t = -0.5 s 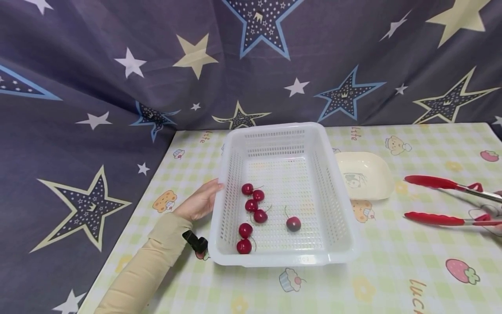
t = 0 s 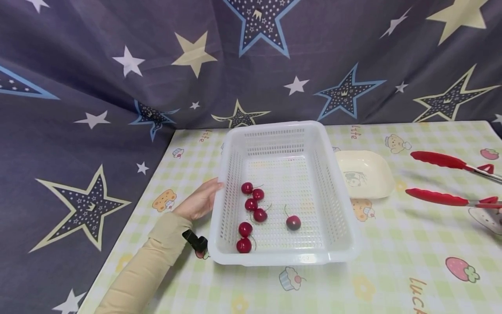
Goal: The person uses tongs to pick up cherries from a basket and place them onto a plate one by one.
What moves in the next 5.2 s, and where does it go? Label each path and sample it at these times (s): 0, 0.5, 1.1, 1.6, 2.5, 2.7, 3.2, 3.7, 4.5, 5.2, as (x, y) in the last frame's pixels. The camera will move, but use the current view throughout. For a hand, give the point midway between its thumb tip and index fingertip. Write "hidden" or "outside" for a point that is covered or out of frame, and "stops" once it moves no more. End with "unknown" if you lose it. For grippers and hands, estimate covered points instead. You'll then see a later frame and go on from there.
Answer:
red-tipped metal tongs: hidden hidden (406, 162) (384, 164) (329, 182) (324, 187) (323, 189) (322, 194) (325, 186) (329, 181)
red cherry with a dark patch: (293, 222) (293, 222) (293, 222) (293, 222) (293, 222) (293, 222) (293, 222) (295, 223) (293, 214) (289, 199)

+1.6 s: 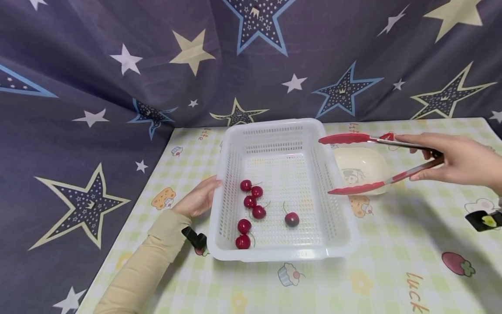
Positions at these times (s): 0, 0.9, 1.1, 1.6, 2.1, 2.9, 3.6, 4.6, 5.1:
red-tipped metal tongs: (381, 161) (327, 180) (322, 184) (320, 187) (319, 191) (322, 184) (327, 178) (364, 166) (397, 151)
red cherry with a dark patch: (292, 220) (292, 220) (292, 220) (292, 220) (293, 221) (291, 212) (287, 197) (316, 173) (346, 152)
right hand: (393, 160) (331, 176) (325, 181) (320, 183) (321, 184) (325, 181) (333, 176) (380, 165) (407, 151)

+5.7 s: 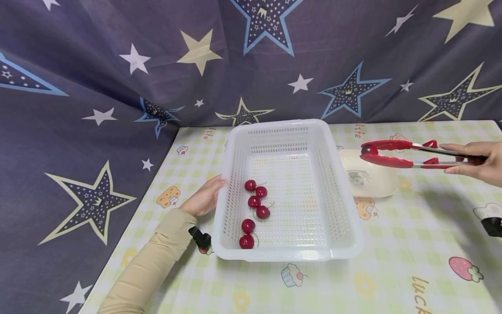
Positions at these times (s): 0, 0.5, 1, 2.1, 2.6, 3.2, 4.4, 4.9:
red-tipped metal tongs: (417, 155) (400, 165) (392, 167) (391, 166) (395, 163) (400, 162) (414, 138) (389, 133)
red cherry with a dark patch: (369, 152) (358, 162) (352, 165) stops
right hand: (431, 155) (414, 166) (406, 169) (404, 168) (409, 167) (414, 167) (425, 141) (407, 137)

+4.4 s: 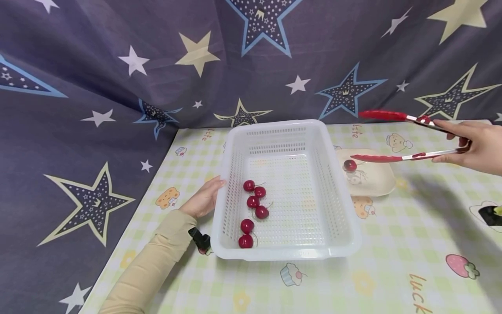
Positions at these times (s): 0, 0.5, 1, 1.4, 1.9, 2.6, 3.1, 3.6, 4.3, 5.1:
red-tipped metal tongs: (409, 138) (385, 133) (354, 135) (323, 149) (302, 168) (292, 184) (293, 186) (294, 189) (296, 185) (300, 181)
right hand: (420, 140) (403, 137) (368, 134) (331, 146) (301, 162) (295, 177) (295, 180) (296, 182) (299, 180) (306, 174)

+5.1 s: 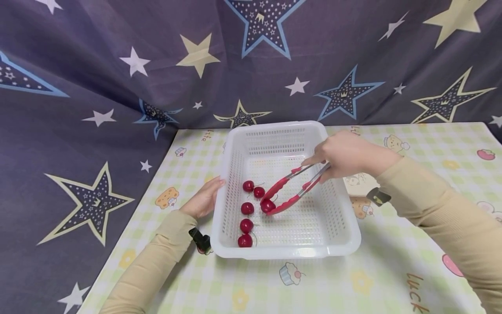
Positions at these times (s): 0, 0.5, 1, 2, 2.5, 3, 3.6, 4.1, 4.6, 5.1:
red-tipped metal tongs: (299, 181) (308, 175) (323, 172) (376, 155) (394, 152) (401, 158) (386, 171) stops
glossy red cherry: (267, 206) (272, 191) (284, 185) (326, 160) (342, 155) (350, 158) (342, 172) stops
right hand: (305, 174) (317, 169) (334, 168) (388, 157) (409, 152) (412, 158) (397, 172) (391, 169) (385, 171) (390, 171)

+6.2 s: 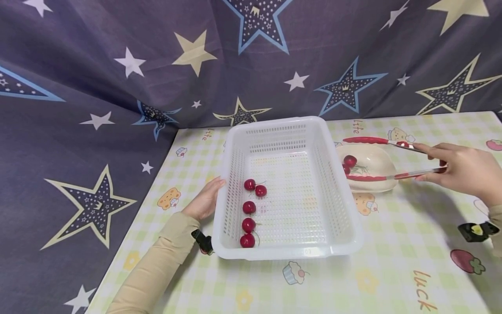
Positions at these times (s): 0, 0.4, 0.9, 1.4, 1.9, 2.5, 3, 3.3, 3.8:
red-tipped metal tongs: (395, 160) (400, 160) (403, 155) (401, 146) (404, 140) (378, 141) (342, 153) (321, 160) (297, 163)
right hand: (408, 165) (414, 165) (416, 159) (414, 152) (413, 142) (391, 143) (353, 150) (330, 155) (302, 157)

